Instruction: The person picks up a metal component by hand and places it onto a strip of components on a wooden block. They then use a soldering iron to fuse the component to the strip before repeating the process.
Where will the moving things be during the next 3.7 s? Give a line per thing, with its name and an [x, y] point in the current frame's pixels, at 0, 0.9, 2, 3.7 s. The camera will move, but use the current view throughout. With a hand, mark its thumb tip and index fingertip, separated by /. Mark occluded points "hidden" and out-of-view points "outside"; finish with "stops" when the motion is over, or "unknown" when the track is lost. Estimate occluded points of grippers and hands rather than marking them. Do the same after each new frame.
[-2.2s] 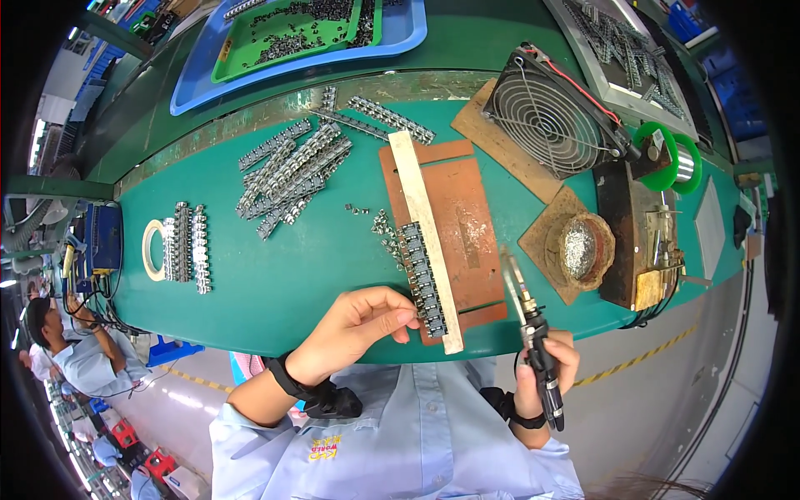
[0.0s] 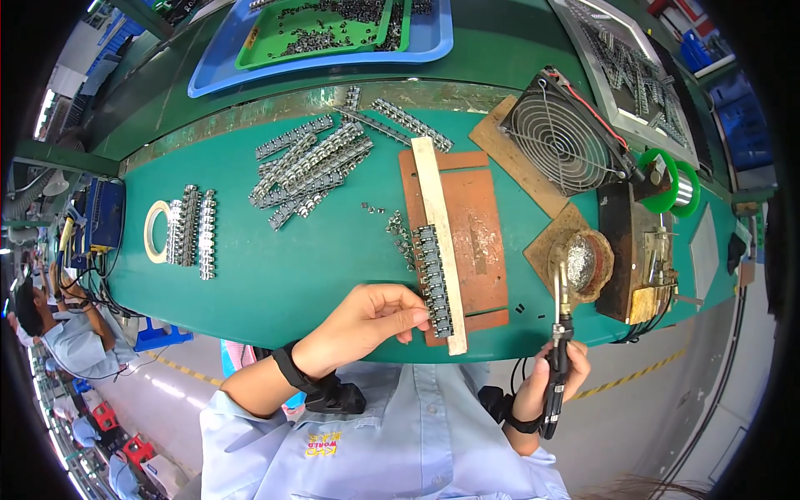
black-handled soldering iron: [560, 344] [524, 319] [522, 322] [517, 324]
left hand: [424, 314]/[428, 320] [377, 250]/[377, 242] [408, 327]/[413, 321] [422, 322]/[423, 326]
right hand: [538, 361]/[568, 344] [507, 345]/[536, 322] [505, 349]/[531, 325] [500, 351]/[528, 329]

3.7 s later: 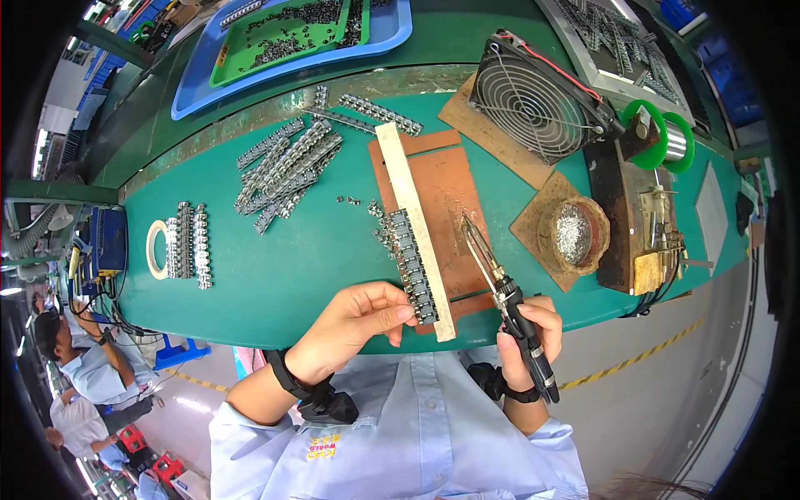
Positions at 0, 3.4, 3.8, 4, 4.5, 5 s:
black-handled soldering iron: [510, 305] [529, 359] [561, 324] [528, 316] [518, 309] [515, 306]
small metal component: [414, 309] [416, 310] [393, 294] [382, 286] [381, 287] [416, 320]
right hand: [494, 335]/[521, 309] [507, 394]/[534, 362] [538, 341]/[571, 316] [510, 348]/[539, 318] [503, 340]/[527, 308] [499, 338]/[525, 309]

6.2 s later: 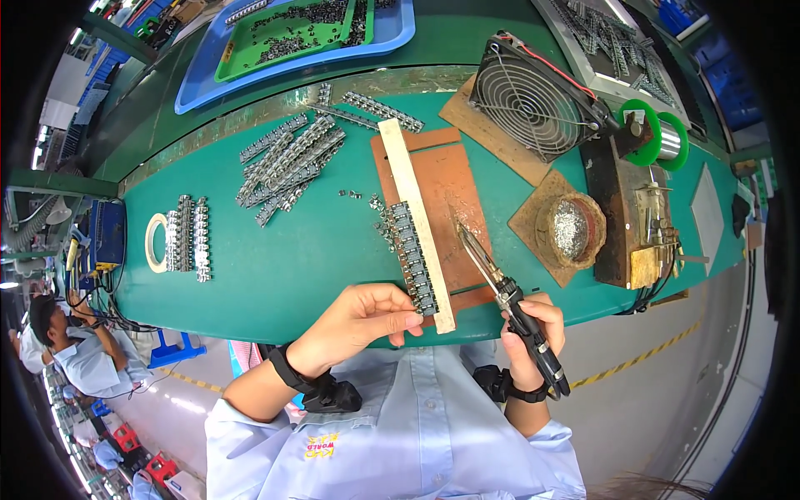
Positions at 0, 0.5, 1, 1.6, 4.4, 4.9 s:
black-handled soldering iron: [512, 302] [505, 373] [497, 370] [496, 371] [497, 375] [573, 312]
right hand: [497, 339]/[520, 304] [497, 406]/[521, 371] [489, 402]/[510, 368] [487, 402]/[507, 370] [491, 409]/[514, 374] [550, 325]/[583, 310]

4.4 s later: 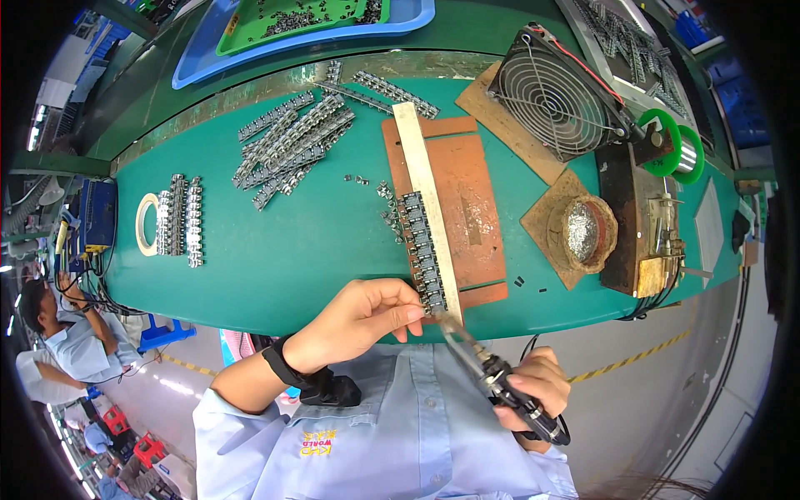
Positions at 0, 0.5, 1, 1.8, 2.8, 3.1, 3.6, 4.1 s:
black-handled soldering iron: [500, 376] [578, 316] [496, 296] stops
circuit strip with metal components: [422, 252] [423, 254] [425, 251] [436, 248] stops
left hand: [419, 311]/[419, 320] [420, 311]/[420, 321] [408, 305]/[417, 296] [442, 316]/[438, 288] [437, 297]/[434, 270] [439, 296]/[436, 266] [439, 298]/[438, 267] [443, 300]/[435, 271]
right hand: [492, 410]/[518, 376] [553, 327]/[588, 315] [466, 316]/[483, 303] stops

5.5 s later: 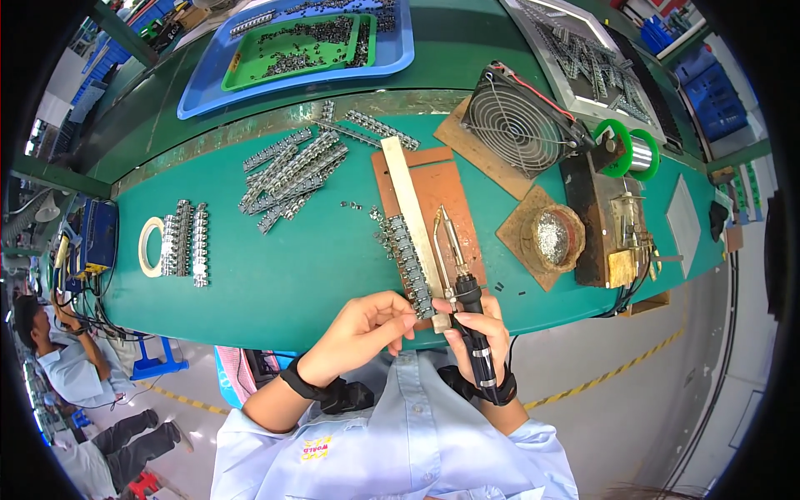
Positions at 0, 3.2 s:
black-handled soldering iron: [470, 301] [511, 368]
right hand: [444, 328]/[459, 315] [497, 397]/[519, 364]

